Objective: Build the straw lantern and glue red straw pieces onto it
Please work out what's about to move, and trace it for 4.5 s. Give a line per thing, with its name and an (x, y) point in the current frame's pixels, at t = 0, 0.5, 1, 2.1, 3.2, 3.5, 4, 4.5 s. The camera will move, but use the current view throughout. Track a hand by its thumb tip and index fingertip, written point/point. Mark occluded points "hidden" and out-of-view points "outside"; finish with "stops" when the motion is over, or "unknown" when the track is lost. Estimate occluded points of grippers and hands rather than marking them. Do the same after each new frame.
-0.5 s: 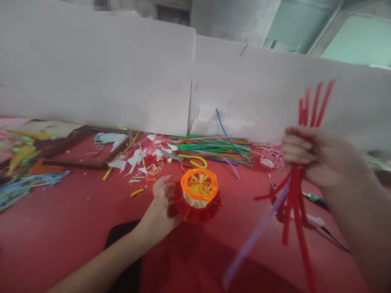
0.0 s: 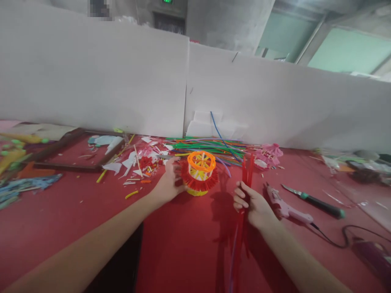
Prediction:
bundle of red pipe cleaners: (243, 216) (215, 223) (218, 204) (244, 226) (183, 225) (182, 226) (184, 232) (186, 238)
purple pipe cleaner: (233, 256) (200, 257) (167, 257) (175, 166) stops
single red pipe cleaner: hidden hidden hidden hidden hidden (224, 124) (219, 127) (248, 121)
left hand: (193, 186)/(180, 160) (205, 209)/(206, 215) (200, 216)/(195, 216) (212, 187)/(214, 188) (182, 200)/(185, 209) (182, 201)/(185, 210) (183, 200)/(185, 209) (186, 201)/(186, 208)
right hand: (240, 182)/(239, 186) (229, 175)/(229, 185) (238, 174)/(240, 182) (236, 187)/(240, 207) unknown

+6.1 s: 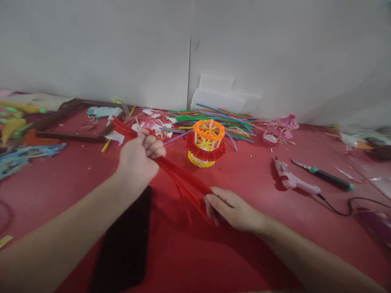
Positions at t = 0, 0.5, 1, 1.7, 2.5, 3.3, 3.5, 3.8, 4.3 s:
bundle of red pipe cleaners: (174, 173) (146, 154) (168, 192) (177, 223) (164, 228) (170, 237) (168, 239) (170, 236) (155, 244)
left hand: (148, 133)/(145, 135) (123, 119)/(117, 113) (190, 148)/(195, 162) (212, 190)/(213, 204) (204, 179)/(198, 186) (206, 182)/(208, 190) (207, 182)/(208, 190) (209, 184)/(205, 192) (220, 221)/(205, 227)
right hand: (204, 195)/(212, 210) (244, 151)/(239, 161) (185, 102)/(182, 104) (216, 175)/(219, 174) (194, 286)/(195, 279) (182, 242)/(178, 247) (182, 239)/(175, 247) (195, 216)/(187, 227) (157, 128)/(148, 123)

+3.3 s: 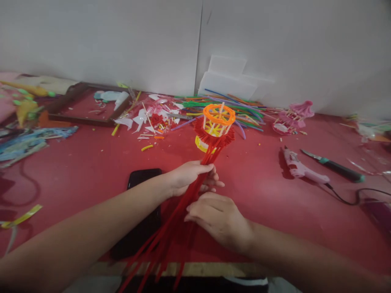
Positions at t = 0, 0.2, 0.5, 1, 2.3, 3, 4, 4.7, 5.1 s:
bundle of red pipe cleaners: (178, 213) (177, 215) (179, 213) (166, 218) (187, 198) (185, 202) (185, 203) (186, 206) (186, 208)
left hand: (212, 167)/(215, 174) (213, 167)/(215, 174) (216, 169)/(212, 176) (228, 200)/(212, 206) (220, 166)/(217, 172) (219, 169)/(216, 174) (219, 168)/(219, 177) (219, 172)/(217, 185) (218, 172)/(220, 184)
right hand: (191, 217)/(187, 221) (190, 215)/(184, 222) (204, 195)/(197, 204) (164, 112)/(155, 106) (222, 170)/(223, 157) (221, 165)/(224, 170) (223, 162)/(223, 161) (221, 165)/(224, 166) (227, 157)/(227, 150)

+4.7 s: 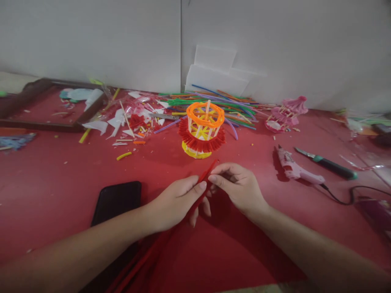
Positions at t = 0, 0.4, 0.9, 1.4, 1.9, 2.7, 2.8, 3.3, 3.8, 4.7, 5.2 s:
bundle of red pipe cleaners: (167, 231) (169, 232) (164, 234) (160, 238) (166, 229) (166, 231) (166, 231) (165, 231) (165, 233) (159, 232) (157, 240)
left hand: (208, 184)/(206, 198) (207, 184)/(210, 196) (208, 187)/(206, 201) (207, 188)/(199, 205) (207, 178)/(207, 193) (207, 181)/(212, 200) (207, 180)/(212, 201) (207, 177)/(207, 196) (208, 180)/(206, 200) (207, 179)/(205, 194) (206, 186)/(200, 200)
right hand: (210, 176)/(213, 176) (216, 166)/(218, 155) (215, 168)/(214, 159) (212, 167)/(212, 164) (207, 175)/(206, 171) (208, 179)/(206, 173) (207, 180)/(206, 173) (208, 177)/(212, 172) (206, 178)/(210, 177) (207, 179)/(206, 182) (206, 176)/(205, 182)

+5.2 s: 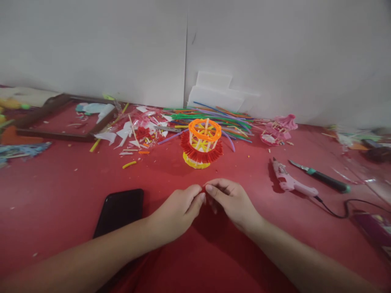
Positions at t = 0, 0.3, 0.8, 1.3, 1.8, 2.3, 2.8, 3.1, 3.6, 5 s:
bundle of red pipe cleaners: (158, 246) (158, 246) (157, 246) (157, 248) (155, 246) (157, 242) stops
left hand: (205, 195)/(200, 209) (207, 195)/(198, 210) (210, 196)/(200, 214) (209, 200)/(200, 215) (213, 197)/(203, 217) (209, 196)/(201, 209) (213, 198)/(201, 213) (209, 192)/(204, 205) (204, 193)/(197, 208) (204, 194)/(198, 209)
right hand: (205, 185)/(204, 191) (208, 190)/(207, 198) (210, 189)/(211, 201) (210, 197)/(212, 209) (209, 186)/(214, 202) (209, 199)/(200, 192) (211, 200)/(210, 208) (210, 195)/(211, 205) (207, 189)/(208, 195) (208, 187)/(209, 197)

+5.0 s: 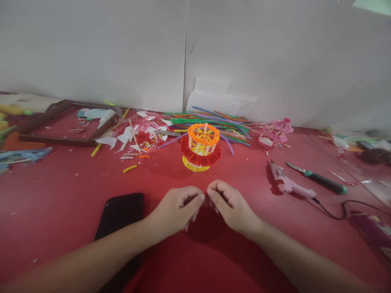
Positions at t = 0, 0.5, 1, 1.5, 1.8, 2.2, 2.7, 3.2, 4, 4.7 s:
bundle of red pipe cleaners: (159, 244) (158, 249) (162, 248) (164, 245) (166, 240) (184, 227) (203, 212) (206, 226) (183, 244) (181, 247)
left hand: (204, 196)/(198, 212) (204, 198)/(198, 216) (205, 193)/(201, 210) (203, 189)/(198, 208) (203, 190)/(204, 206) (206, 199)/(212, 193) (192, 184)/(197, 176) (191, 188)/(196, 168) (210, 193)/(200, 181) (211, 212)/(207, 210)
right hand: (207, 190)/(208, 200) (206, 192)/(209, 201) (213, 184)/(214, 195) (218, 176)/(219, 186) (221, 172)/(222, 181) (235, 160)/(236, 167) (242, 159)/(241, 167) (239, 165)/(236, 172) (209, 190)/(209, 197) (208, 202)/(207, 206)

